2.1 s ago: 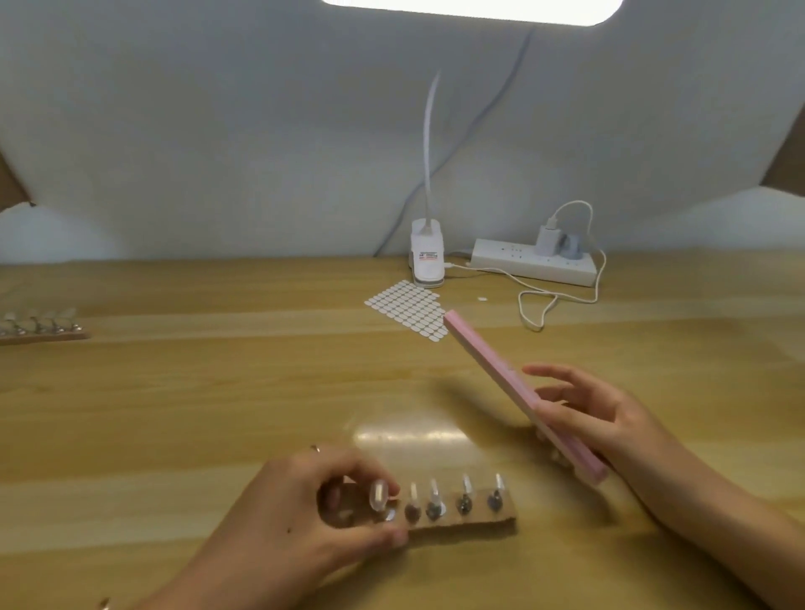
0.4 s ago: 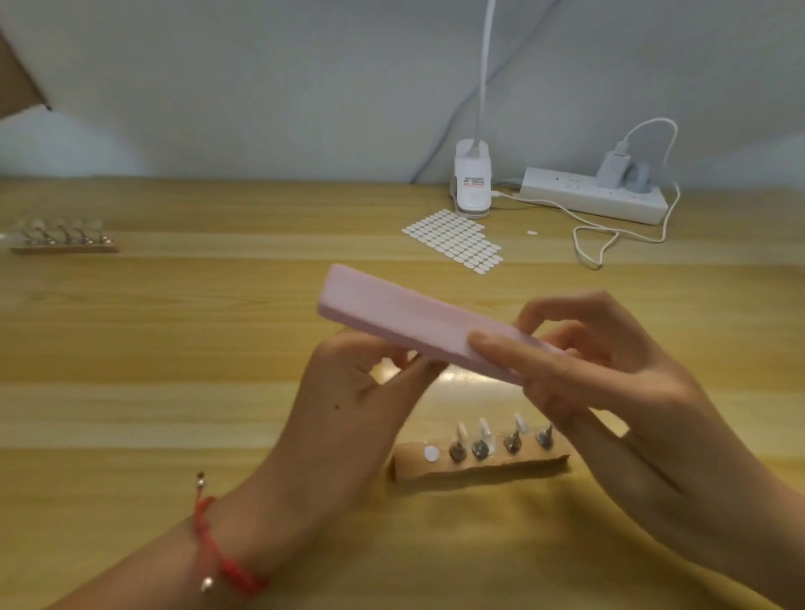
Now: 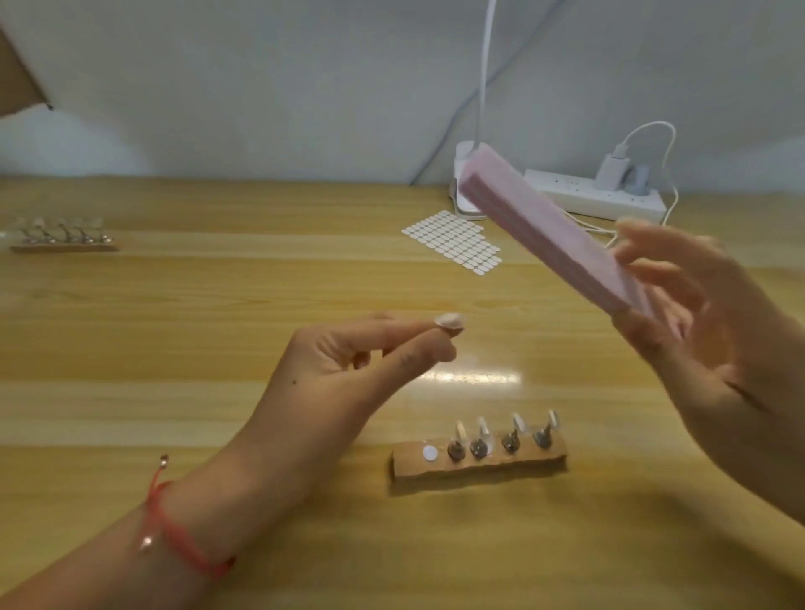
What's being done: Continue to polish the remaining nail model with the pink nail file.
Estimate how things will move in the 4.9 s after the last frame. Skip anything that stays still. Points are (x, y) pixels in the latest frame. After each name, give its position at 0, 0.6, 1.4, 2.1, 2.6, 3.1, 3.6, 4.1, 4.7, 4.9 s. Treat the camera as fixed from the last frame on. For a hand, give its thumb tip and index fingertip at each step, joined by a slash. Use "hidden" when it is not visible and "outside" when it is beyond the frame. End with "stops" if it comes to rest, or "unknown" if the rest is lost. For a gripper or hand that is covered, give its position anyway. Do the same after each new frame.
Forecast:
pink nail file: (572, 252) (559, 339) (471, 480) (506, 373) (628, 331) stops
nail tip on metal stand: (448, 327) (484, 364) (478, 360) (473, 357) (352, 278) (376, 303) (424, 346) (431, 341) (430, 360) (431, 364)
left hand: (460, 343)/(464, 338) (482, 392)/(501, 393) (487, 397)/(508, 399) (465, 386)/(485, 366) (356, 288)/(368, 278) (377, 316)/(389, 300) (419, 363)/(426, 331) (427, 359)/(441, 342) (431, 360)/(442, 347) (429, 358)/(445, 348)
right hand: (611, 314)/(592, 251) (572, 331)/(532, 298) (534, 383)/(473, 377) (563, 335)/(521, 301) (603, 335)/(576, 282) (418, 338)/(387, 339) (424, 338)/(406, 299) (444, 339)/(421, 295) (445, 360)/(421, 336) (451, 362)/(423, 334)

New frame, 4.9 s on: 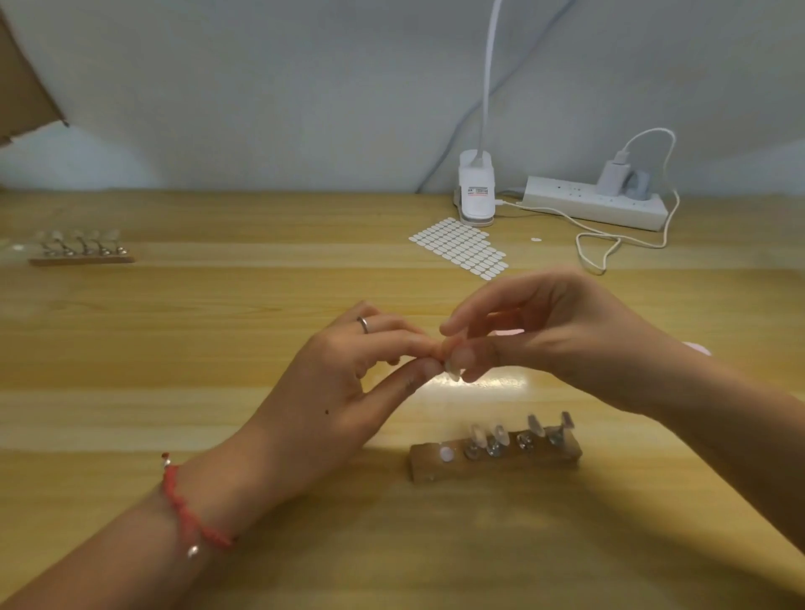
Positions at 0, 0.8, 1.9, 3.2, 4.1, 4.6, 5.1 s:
pink nail file: (692, 347) (692, 347) (692, 347) (558, 328) (530, 362) (518, 376) (548, 326)
nail tip on metal stand: (449, 366) (440, 337) (446, 448) (455, 456) stops
nail tip on metal stand: (497, 441) (497, 441) (497, 441) (480, 379) hidden hidden (493, 367)
left hand: (446, 360)/(460, 351) (447, 331)/(470, 350) (472, 491)/(450, 458) (498, 399)/(492, 384) (485, 391)/(499, 334) (483, 382)/(504, 357) (492, 371)/(515, 361)
right hand: (468, 364)/(440, 338) (440, 310)/(388, 291) (583, 359)/(551, 306) (581, 350)/(534, 303) (554, 367)/(481, 355) (572, 372)/(485, 363) (568, 341)/(510, 321)

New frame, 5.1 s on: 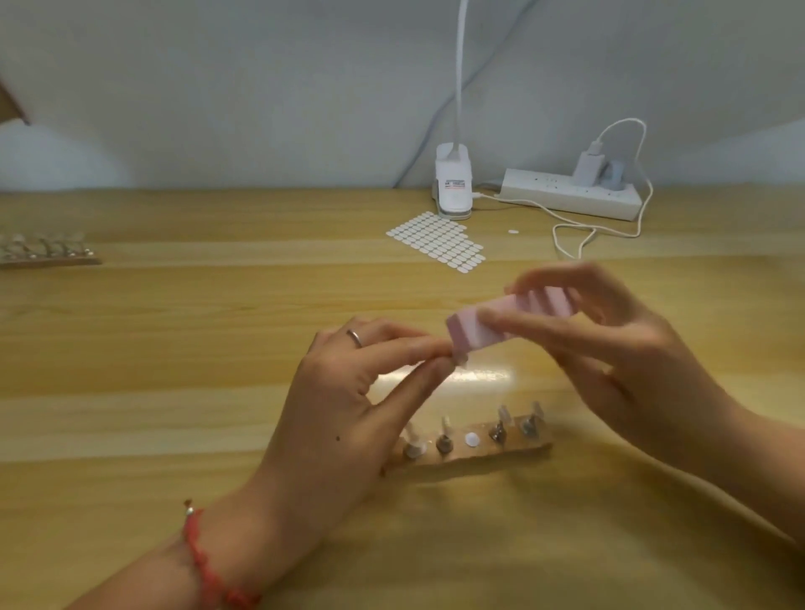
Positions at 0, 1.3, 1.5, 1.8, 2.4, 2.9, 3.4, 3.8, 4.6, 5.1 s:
pink nail file: (513, 316) (535, 306) (531, 313) (520, 322) (500, 341) (505, 339) (493, 368) (566, 282) (546, 302) (533, 312)
nail tip on metal stand: (444, 439) (461, 439) (470, 450) (454, 383) hidden hidden hidden (470, 412) (422, 432) (422, 432)
nail tip on metal stand: (459, 358) (449, 430) stops
left hand: (458, 362)/(480, 352) (482, 455)/(463, 450) (478, 458)/(465, 452) (468, 401)/(464, 387) (458, 382)/(459, 365) (453, 375)/(454, 365) (467, 377)/(468, 363) (498, 423)/(484, 424) (516, 452)/(497, 422) (493, 438)/(494, 432)
right hand: (537, 330)/(478, 312) (558, 322)/(523, 276) (554, 329)/(516, 286) (543, 340)/(498, 307) (537, 354)/(473, 337) (534, 356)/(473, 332) (534, 368)/(456, 347) (574, 299)/(557, 238) (562, 314)/(531, 268) (553, 328)/(517, 281)

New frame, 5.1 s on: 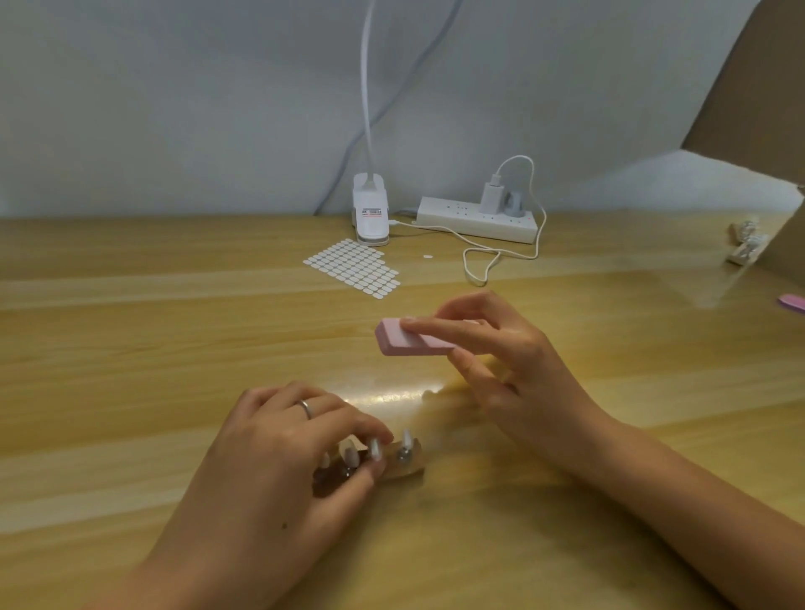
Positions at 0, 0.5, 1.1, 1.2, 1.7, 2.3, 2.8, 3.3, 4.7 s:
pink nail file: (430, 337) (417, 351) (391, 372) (379, 392) (373, 409) (389, 382) (438, 321) (432, 333) (382, 394)
nail tip on metal stand: (375, 453) (348, 394) hidden hidden hidden hidden (344, 407) (368, 443) (363, 458)
left hand: (387, 466)/(393, 458) (359, 408)/(365, 354) (339, 400)/(371, 397) (338, 404)/(375, 394) (347, 409)/(380, 388) (348, 409)/(378, 403) (379, 410)/(378, 401) (392, 450)/(396, 376) (347, 396)/(379, 370)
right hand: (452, 349)/(411, 309) (440, 360)/(393, 331) (430, 385)/(360, 369) (429, 392)/(354, 376) (427, 398)/(347, 396) (431, 384)/(359, 375) (458, 329)/(430, 286) (451, 344)/(422, 302) (430, 379)/(353, 378)

